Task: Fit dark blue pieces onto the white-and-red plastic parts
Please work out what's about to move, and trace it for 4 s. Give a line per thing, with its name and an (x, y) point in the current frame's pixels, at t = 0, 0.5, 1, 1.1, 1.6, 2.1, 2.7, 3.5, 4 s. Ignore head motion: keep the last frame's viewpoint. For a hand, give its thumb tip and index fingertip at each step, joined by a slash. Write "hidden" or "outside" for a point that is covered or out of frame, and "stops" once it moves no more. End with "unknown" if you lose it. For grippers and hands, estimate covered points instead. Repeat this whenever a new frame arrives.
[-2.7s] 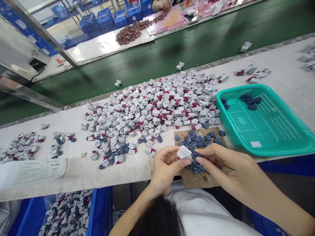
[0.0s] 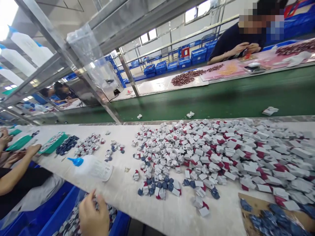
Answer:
white-and-red plastic part: (190, 115) (190, 115) (185, 105) (184, 103) (192, 114) (205, 132) (249, 195) outside outside
left hand: (127, 166)/(124, 153) (142, 111)/(139, 110) (185, 110)/(183, 110) (186, 106)/(185, 109) (210, 125)/(215, 120) (212, 135)/(209, 132) (251, 187)/(231, 176) outside/(271, 234) outside/(263, 224)

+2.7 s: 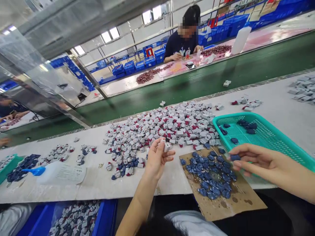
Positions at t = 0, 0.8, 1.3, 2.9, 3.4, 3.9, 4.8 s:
white-and-red plastic part: (166, 145) (184, 169) (185, 167) hidden hidden hidden hidden
dark blue plastic piece: (235, 157) (216, 172) (212, 171) hidden hidden hidden hidden
white-and-red plastic part: (162, 104) (162, 104) (162, 104) (162, 104) (136, 106) (118, 108) (182, 173)
dark blue plastic piece: (234, 140) (234, 140) (234, 140) (234, 140) (234, 140) (227, 150) (212, 172)
left hand: (164, 139)/(164, 139) (190, 170)/(187, 165) (189, 172)/(185, 162) (84, 210)/(78, 210) (129, 107)/(126, 105) (122, 109)/(121, 112) (183, 169)/(185, 167)
right hand: (234, 160)/(229, 155) (220, 175)/(213, 172) (216, 175)/(219, 180) unknown

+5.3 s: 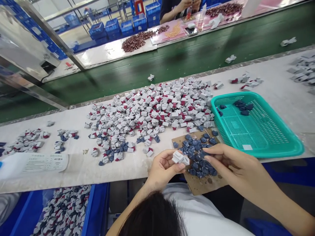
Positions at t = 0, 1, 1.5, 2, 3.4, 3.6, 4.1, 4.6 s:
white-and-red plastic part: (180, 158) (158, 161) hidden hidden hidden hidden hidden hidden
dark blue plastic piece: (203, 154) (165, 158) hidden hidden hidden hidden hidden hidden
white-and-red plastic part: (151, 77) (151, 77) (151, 77) (151, 77) (178, 158) (179, 159) (178, 157) (180, 156)
dark blue plastic piece: hidden hidden hidden hidden (207, 159) (204, 156) (209, 161) (219, 143)
left hand: (187, 165)/(181, 154) (165, 165)/(158, 161) (73, 200)/(55, 206) (122, 81)/(119, 74) (182, 161)/(176, 152) (185, 161)/(178, 154) (184, 161)/(177, 155) (184, 159)/(177, 154)
right hand: (207, 157)/(203, 154) (196, 158)/(188, 154) unknown

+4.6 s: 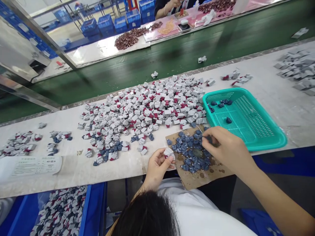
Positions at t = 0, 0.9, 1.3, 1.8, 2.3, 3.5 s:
white-and-red plastic part: (169, 153) (167, 154) (168, 153) (168, 154) (174, 157) (179, 159)
dark blue plastic piece: (228, 121) (230, 124) (229, 126) (225, 131) (199, 154) (183, 162)
left hand: (175, 156)/(170, 151) (174, 156)/(169, 152) (174, 156)/(169, 151) (174, 156)/(169, 151) (178, 161)/(171, 155) (186, 168)/(177, 162)
right hand: (205, 137)/(203, 138) (224, 127)/(222, 125) (225, 128)/(226, 127) (224, 133)/(229, 133) (201, 154)/(203, 161) (184, 161)/(188, 166)

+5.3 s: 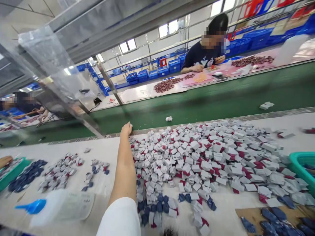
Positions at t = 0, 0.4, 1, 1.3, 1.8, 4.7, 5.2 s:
white-and-red plastic part: (130, 125) (125, 128) outside outside outside hidden hidden
white-and-red plastic part: (169, 119) (169, 119) (169, 119) (169, 119) (169, 119) (138, 124) outside
left hand: (134, 122)/(131, 120) (135, 127)/(134, 128) outside outside outside (135, 118)/(128, 122) outside/(218, 233)

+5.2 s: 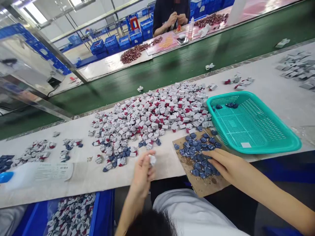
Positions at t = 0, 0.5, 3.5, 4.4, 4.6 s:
white-and-red plastic part: (152, 160) (178, 156) hidden hidden hidden
white-and-red plastic part: (140, 88) (140, 88) (104, 104) (145, 144) (165, 150)
left hand: (150, 154)/(152, 153) (178, 158)/(175, 152) (105, 100)/(104, 101) (147, 145)/(146, 136) (172, 150)/(166, 143)

